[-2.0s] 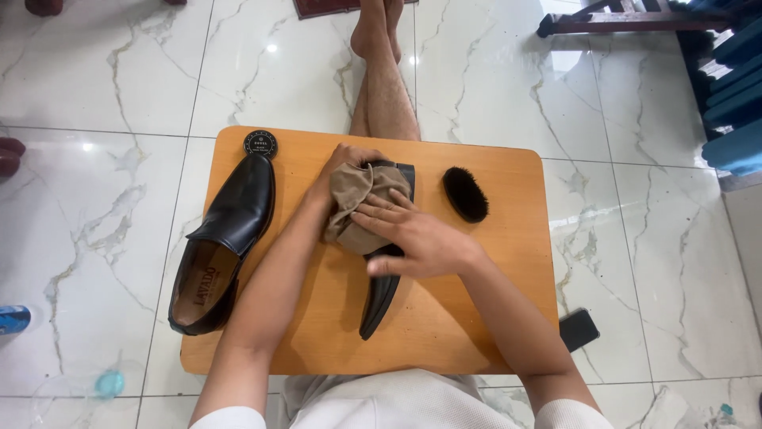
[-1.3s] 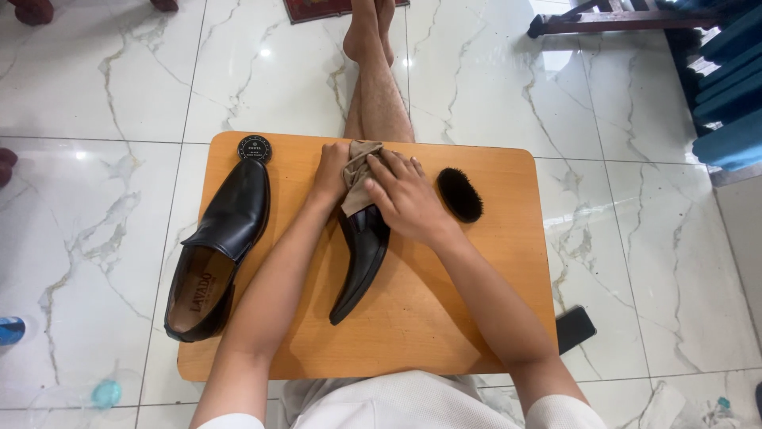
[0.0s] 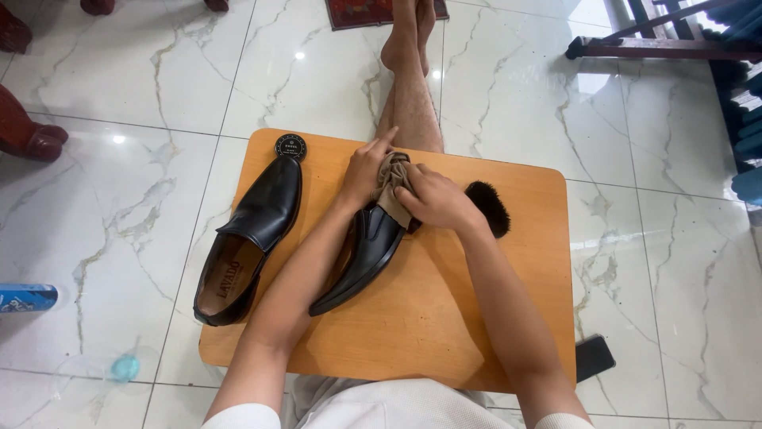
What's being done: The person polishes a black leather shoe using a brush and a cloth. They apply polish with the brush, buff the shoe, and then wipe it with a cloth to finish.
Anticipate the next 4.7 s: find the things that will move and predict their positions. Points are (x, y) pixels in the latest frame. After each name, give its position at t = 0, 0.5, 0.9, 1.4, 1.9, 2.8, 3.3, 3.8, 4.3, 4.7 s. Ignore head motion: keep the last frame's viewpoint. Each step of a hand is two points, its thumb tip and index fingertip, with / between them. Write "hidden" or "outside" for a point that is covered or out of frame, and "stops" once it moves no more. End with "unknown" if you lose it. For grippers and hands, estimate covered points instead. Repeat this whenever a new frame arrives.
black leather loafer: (371, 238) (369, 230) (377, 216) (409, 192) (415, 206) (400, 215) (375, 240) (387, 248) (387, 244) (370, 242)
tan polishing cloth: (395, 188) (384, 170) (398, 154) (389, 251) (391, 217) (397, 181) (390, 208) (387, 183) (382, 180) (367, 213)
left hand: (394, 158)/(396, 125) (381, 128)/(387, 101) (386, 108)/(363, 70) (395, 206)/(390, 170) (393, 198)/(389, 195) (382, 191)/(380, 186) (372, 182)/(374, 185) (355, 162)/(378, 171) (355, 162)/(393, 164) (358, 175)/(389, 155)
right hand: (400, 194)/(407, 173) (391, 170)/(401, 157) (429, 147)/(415, 127) (392, 266)/(383, 235) (379, 210)/(409, 152) (420, 163)/(403, 144) (401, 188)/(405, 172) (388, 165)/(409, 154) (377, 184)/(400, 205) (361, 202)/(388, 222)

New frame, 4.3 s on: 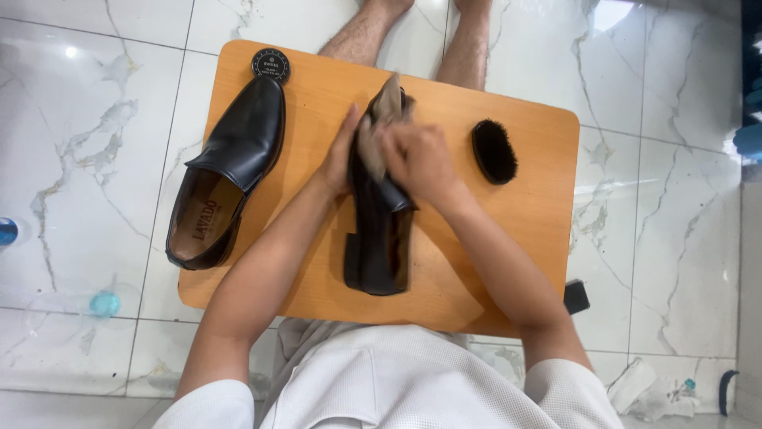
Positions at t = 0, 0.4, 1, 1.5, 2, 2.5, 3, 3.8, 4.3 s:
black leather loafer: (381, 200) (363, 197) (365, 179) (374, 182) (375, 188) (378, 188) (370, 183) (361, 172) (362, 188)
tan polishing cloth: (383, 129) (365, 167) (372, 185) (378, 191) (377, 201) (382, 168) (387, 177) (362, 148) (380, 134)
left hand: (351, 102)/(392, 107) (353, 119)/(390, 96) (344, 114)/(371, 86) (365, 107)/(368, 117) (363, 111)/(379, 117) (376, 112)/(375, 110) (365, 107)/(367, 106) (334, 101)/(365, 87) (359, 123)/(377, 106)
right hand: (377, 133)/(401, 159) (359, 154)/(388, 179) (374, 166)/(401, 189) (388, 151)/(405, 186) (386, 164)/(403, 182) (383, 163)/(399, 172) (420, 215)/(393, 151) (378, 195)/(347, 136) (384, 139)/(365, 102)

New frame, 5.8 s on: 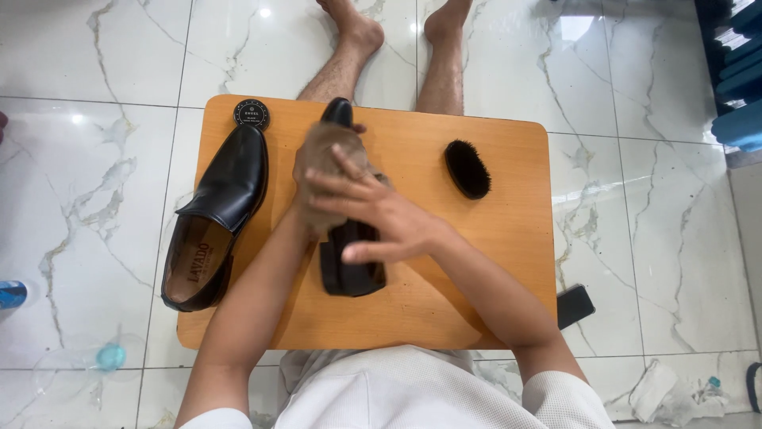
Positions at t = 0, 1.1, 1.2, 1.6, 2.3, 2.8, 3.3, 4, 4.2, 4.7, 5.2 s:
black leather loafer: (346, 200) (348, 217) (348, 217) (377, 232) (384, 230) (389, 232) (397, 172) (400, 174) (395, 168) (386, 153) (377, 146)
tan polishing cloth: (331, 173) (347, 195) (347, 192) (379, 191) (396, 193) (406, 182) (451, 133) (462, 150) (458, 140) (402, 138) (389, 121)
left hand: (326, 182)/(329, 162) (358, 152)/(367, 140) (323, 135)/(367, 136) (376, 153)/(399, 136) (377, 161)/(377, 126) (360, 154)/(364, 134) (349, 192)/(368, 152) (363, 200)/(352, 146) (361, 195)/(350, 148) (341, 164)/(348, 126) (334, 156)/(355, 140)
right hand: (341, 264)/(307, 203) (338, 287)/(339, 227) (337, 273)/(337, 212) (355, 220)/(368, 174) (382, 180)/(376, 151) (394, 157)/(405, 169) (472, 93)/(473, 115) (360, 167)/(394, 153) (397, 139)/(423, 142) (412, 147)/(411, 144) (353, 202)/(352, 127)

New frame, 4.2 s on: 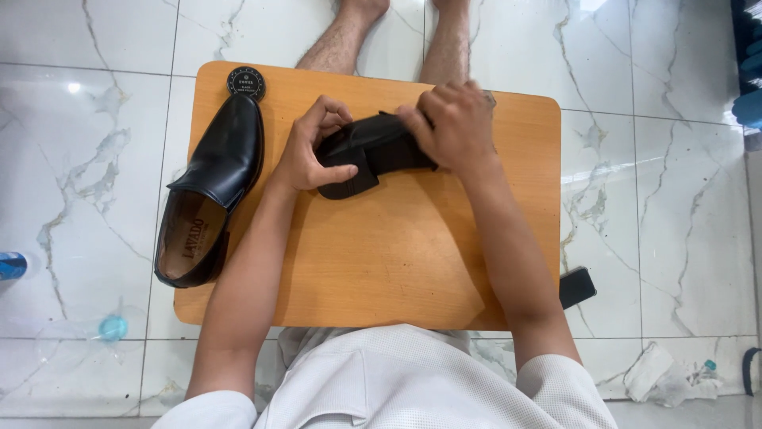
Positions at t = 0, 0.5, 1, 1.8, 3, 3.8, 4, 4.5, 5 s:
black leather loafer: (395, 143) (386, 126) (377, 117) (375, 134) (376, 141) (372, 191) (370, 195) (354, 203) (366, 191)
tan polishing cloth: (464, 113) (405, 109) (391, 89) (387, 110) (408, 114) (413, 140) (403, 139) (383, 164) (391, 140)
black oval shoe brush: (474, 146) (472, 145) (470, 143) (498, 158) (499, 162) (512, 170) stops
left hand: (358, 171)/(347, 119) (337, 137)/(345, 95) (330, 128)/(352, 110) (326, 144)/(360, 116) (327, 159)/(364, 116) (367, 182)/(395, 149) (378, 175)/(397, 154) (352, 193)/(373, 173) (374, 173)/(383, 156)
right hand: (399, 111)/(426, 114) (416, 119)/(415, 116) (350, 179)/(350, 96) (357, 134)/(379, 72) (390, 105)/(400, 59) (400, 175)/(408, 126) (398, 153)/(398, 129) (348, 204)/(363, 183) (357, 178)/(373, 152)

